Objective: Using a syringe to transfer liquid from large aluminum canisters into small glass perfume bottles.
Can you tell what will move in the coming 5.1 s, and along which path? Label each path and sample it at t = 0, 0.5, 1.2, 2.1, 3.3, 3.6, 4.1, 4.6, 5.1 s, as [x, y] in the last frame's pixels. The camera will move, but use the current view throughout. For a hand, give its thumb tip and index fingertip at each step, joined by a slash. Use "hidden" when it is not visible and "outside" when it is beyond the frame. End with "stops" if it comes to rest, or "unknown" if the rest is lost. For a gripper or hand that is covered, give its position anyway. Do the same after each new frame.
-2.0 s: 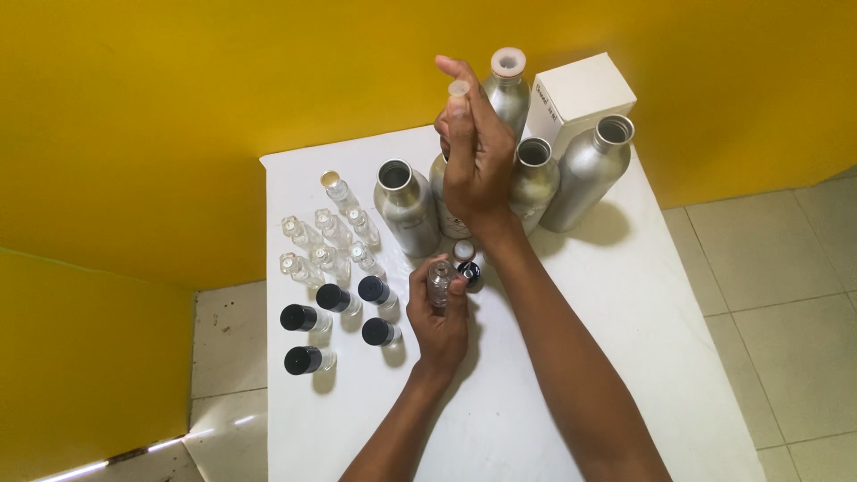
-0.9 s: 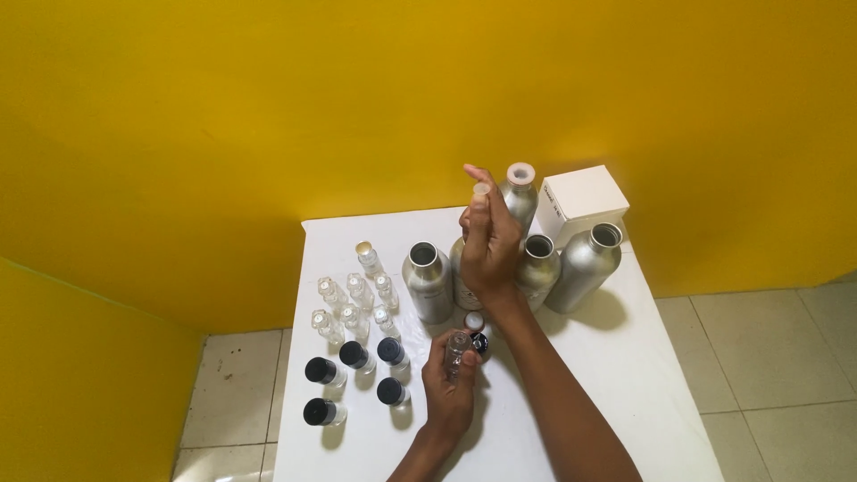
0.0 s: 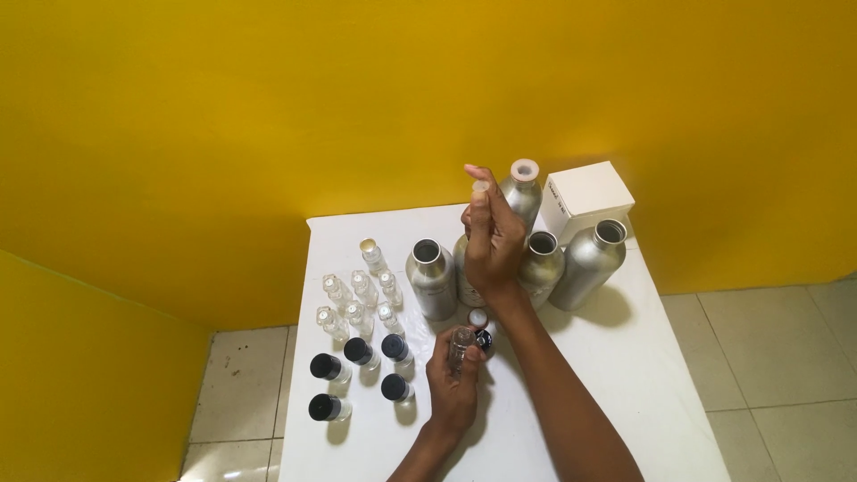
right hand: [479, 196]/[466, 170] [482, 203]/[470, 173] [501, 191]/[480, 191] [494, 189]/[474, 190] [492, 191]/[481, 188] [492, 190]/[486, 186] [491, 187]/[469, 183] [492, 184]/[474, 159] [502, 180]/[483, 178]

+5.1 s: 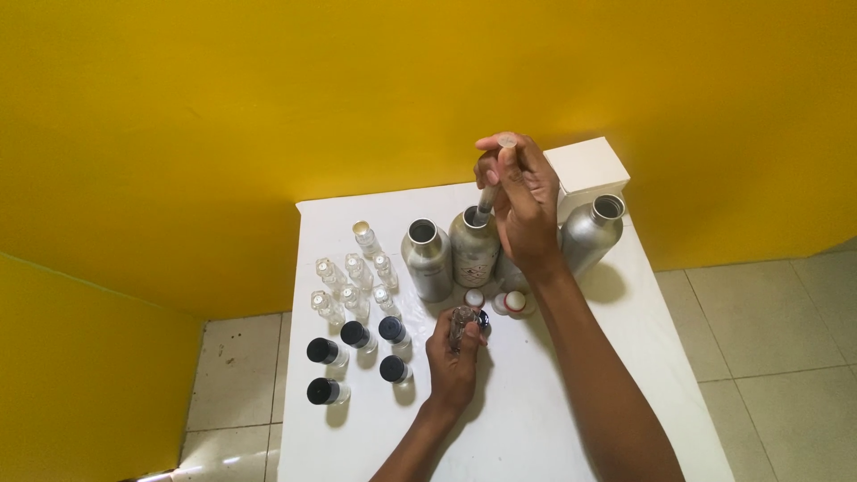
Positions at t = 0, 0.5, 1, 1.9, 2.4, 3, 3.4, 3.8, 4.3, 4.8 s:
right hand: [502, 154]/[481, 152] [501, 156]/[491, 148] [502, 154]/[489, 149] [499, 155]/[490, 146] [498, 155]/[489, 146] [497, 155]/[485, 146] [497, 157]/[485, 146] [474, 191]/[485, 107] [476, 188]/[482, 160] [483, 191]/[495, 173]

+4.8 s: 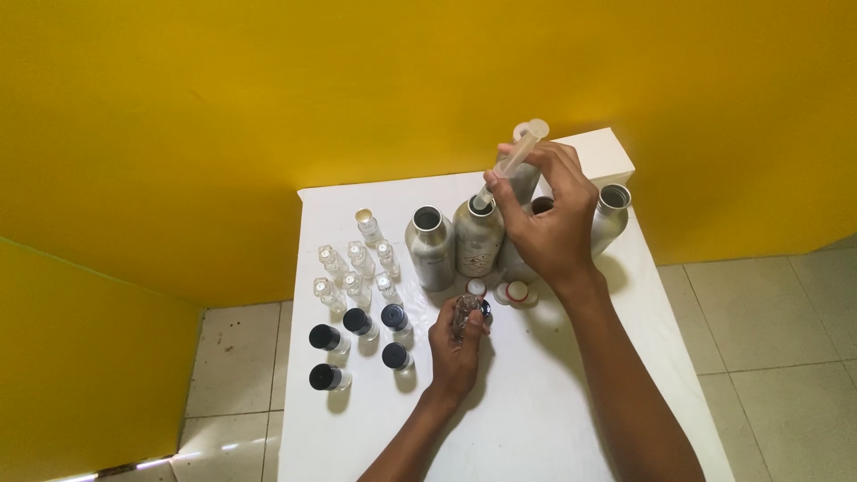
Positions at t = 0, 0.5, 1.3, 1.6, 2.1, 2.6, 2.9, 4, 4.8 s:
clear plastic syringe: [505, 166] [502, 166] [590, 183] [666, 312] [654, 337] [613, 329] [576, 366] [570, 354] [549, 354]
small clear glass perfume bottle: [463, 313] [464, 313] [466, 312] [471, 314] [485, 316] [478, 333] stops
left hand: [477, 315]/[482, 307] [478, 315]/[482, 308] [484, 315]/[479, 301] [480, 323]/[477, 297] [498, 327]/[486, 296] [488, 344]/[480, 315] [484, 341]/[477, 311] stops
right hand: [492, 180]/[504, 161] [486, 180]/[500, 162] [555, 181]/[582, 179] [663, 310]/[685, 294] [668, 344]/[678, 317] [615, 332]/[626, 310] [566, 363]/[585, 346] [558, 351]/[571, 336] [537, 351]/[544, 349]

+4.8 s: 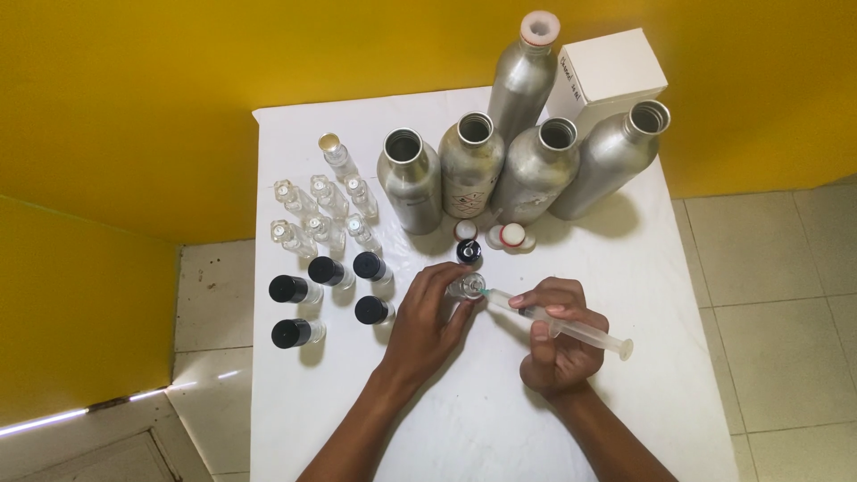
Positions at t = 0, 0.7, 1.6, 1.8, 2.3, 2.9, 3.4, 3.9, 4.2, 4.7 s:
clear plastic syringe: [553, 323] [553, 285] [551, 312] [559, 306] [578, 308] [577, 309] [571, 309] [573, 311] stops
small clear glass perfume bottle: [466, 288] [465, 294] [472, 294] [476, 294] [477, 300] stops
left hand: [473, 302]/[470, 270] [478, 303]/[467, 277] [478, 317]/[481, 272] [474, 307]/[483, 273] [485, 313]/[484, 281] [481, 314]/[478, 288] [484, 314]/[485, 284] [481, 313]/[477, 282] [483, 315]/[482, 284] [486, 310]/[485, 283]
right hand: [539, 319]/[547, 316] [546, 292]/[552, 274] [638, 320]/[566, 334] [660, 322]/[579, 321] [665, 312]/[599, 321] [661, 309]/[604, 321] [651, 316]/[597, 327] [654, 315]/[599, 326] [656, 315]/[597, 324] [663, 312]/[602, 319]

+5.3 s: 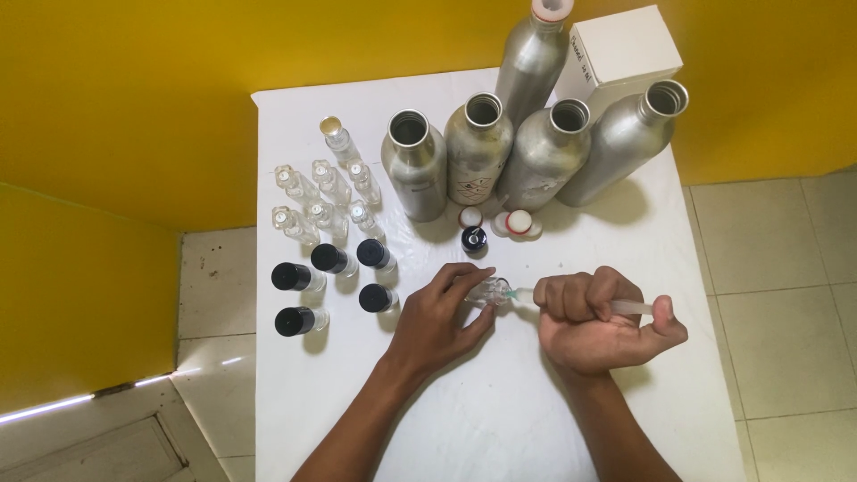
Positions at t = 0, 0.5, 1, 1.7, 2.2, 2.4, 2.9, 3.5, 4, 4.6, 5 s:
clear plastic syringe: [583, 301] [573, 290] [565, 282] [589, 298] [589, 297] [588, 297] [590, 297] [591, 295] [592, 295] [578, 292] [564, 282]
right hand: [667, 304]/[614, 315] [661, 285]/[593, 297] [643, 285]/[581, 296] [676, 299]/[625, 313] [672, 297]/[625, 313] [671, 296]/[626, 312] [667, 295]/[628, 313] [670, 293]/[632, 309] [668, 291]/[636, 309] [637, 281]/[605, 296] [626, 268]/[564, 296]

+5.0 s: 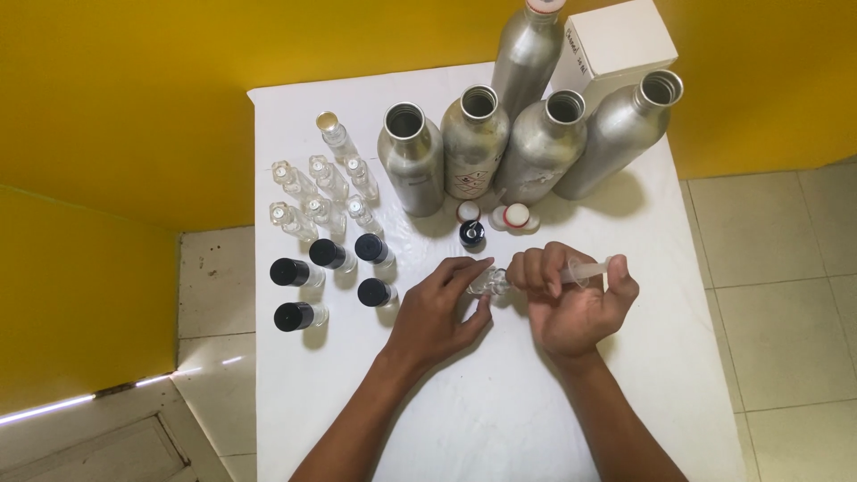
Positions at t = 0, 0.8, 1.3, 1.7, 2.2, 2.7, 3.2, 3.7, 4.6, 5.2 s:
clear plastic syringe: [560, 274] [589, 285] [588, 275] [589, 282] [589, 280] [587, 277] [584, 275] [567, 267] [592, 281] [591, 283]
small clear glass perfume bottle: [487, 283] [490, 287] [490, 286] [490, 285] [490, 285] [490, 285] [491, 286] [491, 292] [502, 308] [490, 296]
left hand: [486, 298]/[489, 265] [490, 299]/[490, 268] [489, 299]/[489, 270] [488, 300]/[489, 268] [488, 301]/[490, 270] [489, 302]/[490, 271] [490, 301]/[489, 270] [498, 306]/[491, 274] [507, 324]/[505, 290] [494, 314]/[489, 279]
right hand: [621, 260]/[560, 289] [661, 284]/[609, 300] [663, 255]/[608, 290] [664, 262]/[612, 295] [662, 258]/[612, 291] [654, 259]/[610, 289] [651, 259]/[607, 285] [605, 268]/[587, 255] [654, 271]/[624, 244] [681, 279]/[613, 284]

